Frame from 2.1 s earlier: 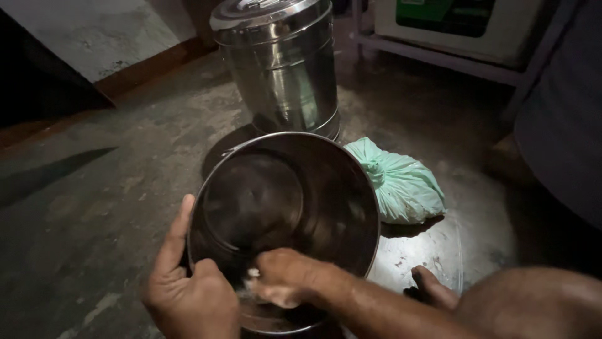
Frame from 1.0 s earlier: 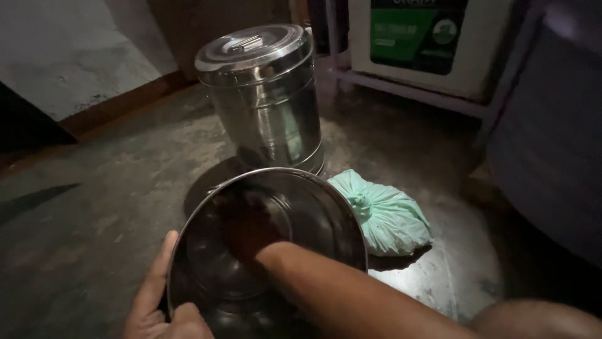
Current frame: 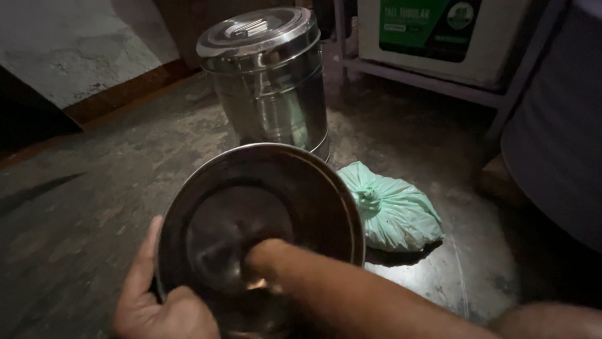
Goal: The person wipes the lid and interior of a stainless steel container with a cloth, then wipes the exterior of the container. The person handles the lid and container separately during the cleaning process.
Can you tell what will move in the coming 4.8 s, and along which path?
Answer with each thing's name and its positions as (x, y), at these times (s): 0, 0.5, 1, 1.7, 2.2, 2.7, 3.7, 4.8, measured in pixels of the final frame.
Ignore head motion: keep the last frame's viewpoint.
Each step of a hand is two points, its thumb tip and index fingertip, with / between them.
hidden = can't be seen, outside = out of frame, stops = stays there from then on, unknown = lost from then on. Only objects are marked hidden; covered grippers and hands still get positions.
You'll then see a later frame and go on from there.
open stainless steel container: (261, 243) (241, 238) (252, 227) (271, 229) (264, 226) (258, 215) (267, 215) (267, 213)
off-white wiping cloth: (256, 283) (198, 243) (224, 252) (262, 265) (233, 246) (212, 202) (268, 256) (256, 212)
left hand: (191, 285)/(166, 217) (157, 300)/(120, 225) (218, 302)/(225, 269) (253, 318)/(240, 325) (254, 317)/(248, 315) (269, 311)/(252, 322) (275, 312)/(261, 317) (282, 307)/(265, 313)
right hand: (244, 284)/(239, 274) (211, 263)/(207, 251) (230, 243)/(228, 232) (245, 267)/(241, 258) (246, 261)/(245, 252) (239, 223)/(237, 212) (260, 257)/(259, 247) (253, 224)/(256, 216)

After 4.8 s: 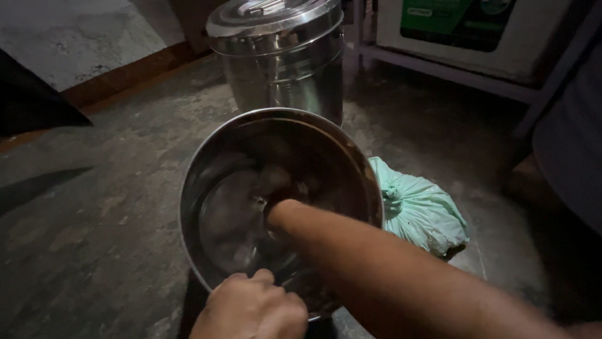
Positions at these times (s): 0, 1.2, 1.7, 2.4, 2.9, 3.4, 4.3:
open stainless steel container: (281, 213) (279, 198) (244, 201) (261, 305) (242, 258) (248, 248) (208, 229)
off-white wiping cloth: (264, 207) (279, 233) (238, 236) (411, 263) (365, 91) (136, 42) (351, 109)
left hand: (297, 320)/(278, 325) (286, 308)/(281, 315) (258, 313)/(261, 303) (190, 194)/(173, 151) (83, 251)/(84, 220) (3, 277)/(35, 218) (37, 226)/(65, 229)
right hand: (262, 221)/(265, 212) (278, 244)/(281, 235) (244, 200)/(239, 215) (418, 248)/(405, 263) (350, 33)/(325, 47) outside (379, 88)/(350, 92)

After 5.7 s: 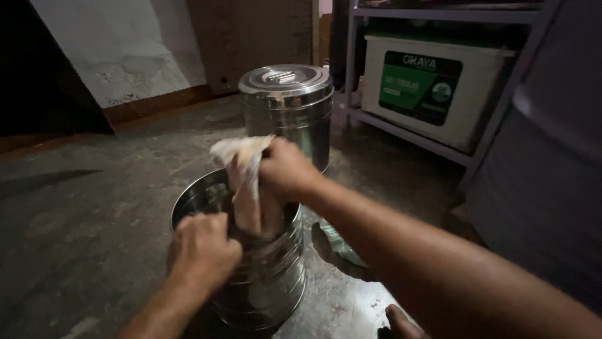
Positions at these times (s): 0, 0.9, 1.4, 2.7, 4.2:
open stainless steel container: (249, 250) (268, 217) (271, 225) (277, 229) (283, 237)
off-white wiping cloth: (246, 179) (275, 249) (219, 263) (226, 283) (237, 284)
left hand: (224, 242)/(220, 229) (207, 185)/(223, 152) (215, 200)/(243, 145) (223, 202)/(251, 156) (228, 198)/(247, 169)
right hand: (249, 164)/(244, 161) (281, 242)/(282, 228) (223, 269)/(223, 267) (225, 261)/(209, 252) (245, 288)/(240, 282)

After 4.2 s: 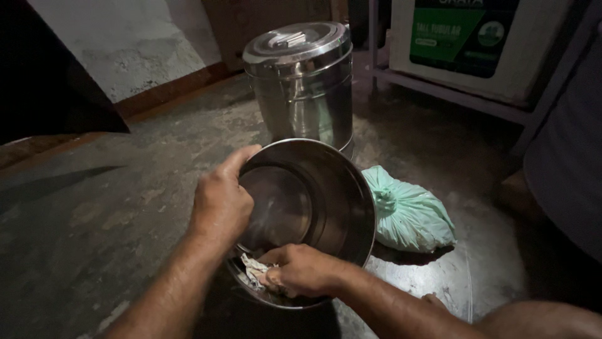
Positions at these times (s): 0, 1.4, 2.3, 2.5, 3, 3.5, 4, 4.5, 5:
right hand: (262, 278)/(260, 270) (267, 279)/(261, 270) (270, 279)/(264, 269) (267, 278)/(263, 269) (278, 277)/(283, 275) (256, 275)/(253, 271) (255, 279)/(254, 266) (260, 278)/(260, 268) (265, 277)/(260, 264)

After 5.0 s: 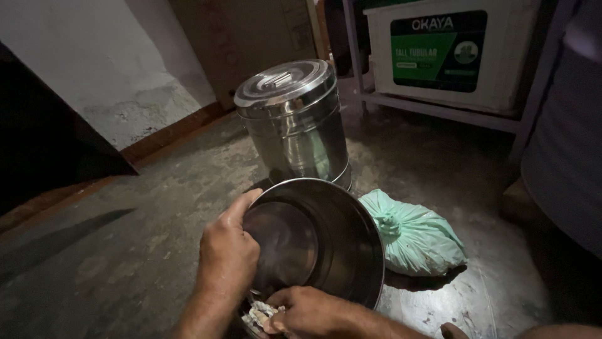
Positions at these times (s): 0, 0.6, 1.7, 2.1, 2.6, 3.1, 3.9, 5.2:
open stainless steel container: (308, 262) (311, 263) (305, 272) (306, 268) (290, 239) (299, 264) (302, 270) (298, 269)
off-white wiping cloth: (262, 318) (260, 316) (259, 326) (257, 327) (270, 289) (273, 319) (272, 323) (255, 319)
left hand: (235, 227)/(254, 192) (236, 228)/(256, 192) (232, 236)/(253, 196) (232, 240)/(252, 203) (218, 225)/(229, 190) (228, 275)/(222, 230) (228, 261)/(224, 212) (224, 271)/(231, 218)
right hand: (275, 324)/(269, 309) (266, 324)/(257, 311) (269, 327)/(275, 323) outside/(253, 306) (300, 323)/(275, 302) (266, 317)/(257, 307) (288, 326)/(281, 315) (243, 318)/(234, 312)

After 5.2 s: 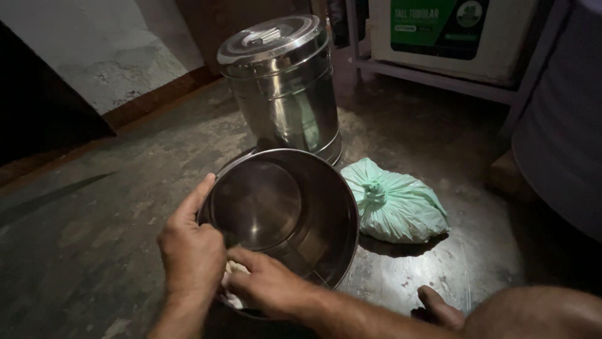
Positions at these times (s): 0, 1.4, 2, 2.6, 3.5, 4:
open stainless steel container: (277, 234) (273, 245) (262, 235) (266, 243) (270, 241) (272, 242)
off-white wiping cloth: (233, 282) (234, 302) (272, 270) (273, 279) (272, 277) (265, 277)
left hand: (200, 234)/(207, 181) (201, 210)/(200, 158) (190, 234)/(194, 178) (193, 239)/(203, 186) (197, 232)/(211, 177) (200, 237)/(211, 181)
right hand: (221, 281)/(213, 275) outside/(228, 276) (284, 290)/(291, 281) (285, 288)/(286, 285) (275, 288)/(278, 278) (269, 287)/(285, 279)

